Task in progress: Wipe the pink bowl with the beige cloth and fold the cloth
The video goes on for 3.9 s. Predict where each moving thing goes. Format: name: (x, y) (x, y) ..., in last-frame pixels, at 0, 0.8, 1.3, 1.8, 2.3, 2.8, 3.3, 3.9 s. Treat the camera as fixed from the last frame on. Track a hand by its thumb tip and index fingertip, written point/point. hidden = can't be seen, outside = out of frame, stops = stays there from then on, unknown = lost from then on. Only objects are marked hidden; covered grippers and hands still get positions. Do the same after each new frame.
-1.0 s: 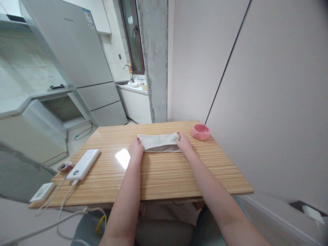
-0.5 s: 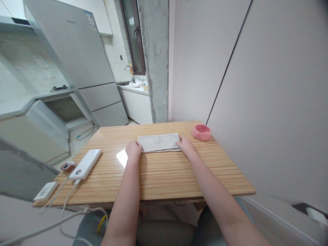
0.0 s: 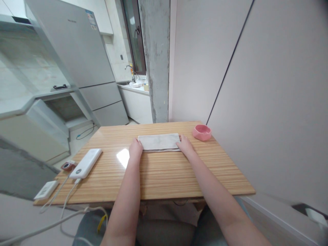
beige cloth: (159, 142) (159, 143) (159, 142) (157, 144) (161, 146) (169, 150) (212, 156) (217, 157)
left hand: (139, 141)/(138, 142) (140, 146)/(138, 140) (140, 142)/(139, 140) (165, 150)/(170, 145) (158, 141)/(159, 139) (158, 143)/(156, 138) (160, 145)/(158, 140) (162, 146)/(165, 145)
right hand: (178, 143)/(178, 136) (179, 144)/(178, 137) (177, 144)/(177, 139) (168, 147)/(165, 145) (162, 146)/(161, 144) (175, 155)/(176, 151) (219, 160)/(217, 153) (160, 143)/(158, 145)

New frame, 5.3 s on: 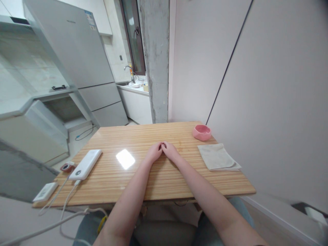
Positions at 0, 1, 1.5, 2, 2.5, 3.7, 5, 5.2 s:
beige cloth: (217, 157) (217, 157) (217, 157) (217, 157) (217, 157) (142, 161) (107, 165) (107, 165)
pink bowl: (202, 133) (202, 133) (199, 131) (162, 137) (117, 138) stops
left hand: (162, 147)/(165, 145) (163, 148)/(165, 148) (163, 148)/(164, 150) (164, 146)/(162, 144) (124, 142)/(120, 141) unknown
right hand: (162, 145)/(159, 146) (165, 143)/(163, 140) (195, 135)/(196, 134) (164, 146)/(162, 141) (174, 140)/(172, 137) (154, 143)/(154, 146) (164, 140)/(161, 140) (163, 142)/(161, 143)

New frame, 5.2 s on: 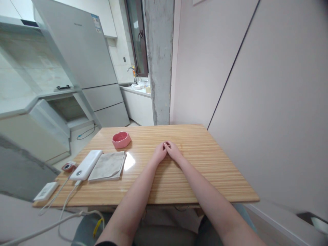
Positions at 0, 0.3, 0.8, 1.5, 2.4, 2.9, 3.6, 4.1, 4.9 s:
beige cloth: (109, 166) (109, 166) (109, 166) (109, 166) (109, 166) (109, 166) (109, 166) (106, 165) (147, 163)
pink bowl: (121, 139) (121, 139) (121, 139) (121, 139) (121, 139) (138, 134) (165, 141) stops
left hand: (167, 147)/(170, 144) (167, 147)/(170, 144) (167, 147)/(170, 144) (167, 147)/(170, 144) (137, 136)/(136, 133) (141, 139)/(141, 140) (166, 148)/(166, 146) (118, 154)/(121, 149) (141, 156)/(141, 157)
right hand: (164, 144)/(162, 145) (164, 144)/(162, 144) (164, 144)/(162, 144) (165, 144)/(162, 144) (166, 142)/(164, 142) (169, 140)/(167, 140) (169, 139)/(169, 136) (170, 139)/(169, 137) (169, 138)/(170, 133)

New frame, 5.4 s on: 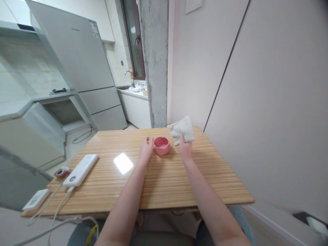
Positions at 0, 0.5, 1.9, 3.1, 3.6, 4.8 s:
beige cloth: (182, 131) (164, 144) (160, 145) (161, 145) (160, 147) (165, 145)
pink bowl: (161, 146) hidden (153, 141) (154, 140) (153, 141) (160, 140)
right hand: (178, 134)/(177, 132) (160, 154)/(161, 149) (155, 152)/(153, 148) (160, 149)/(158, 150) (158, 152)/(155, 150) (162, 151)/(159, 148)

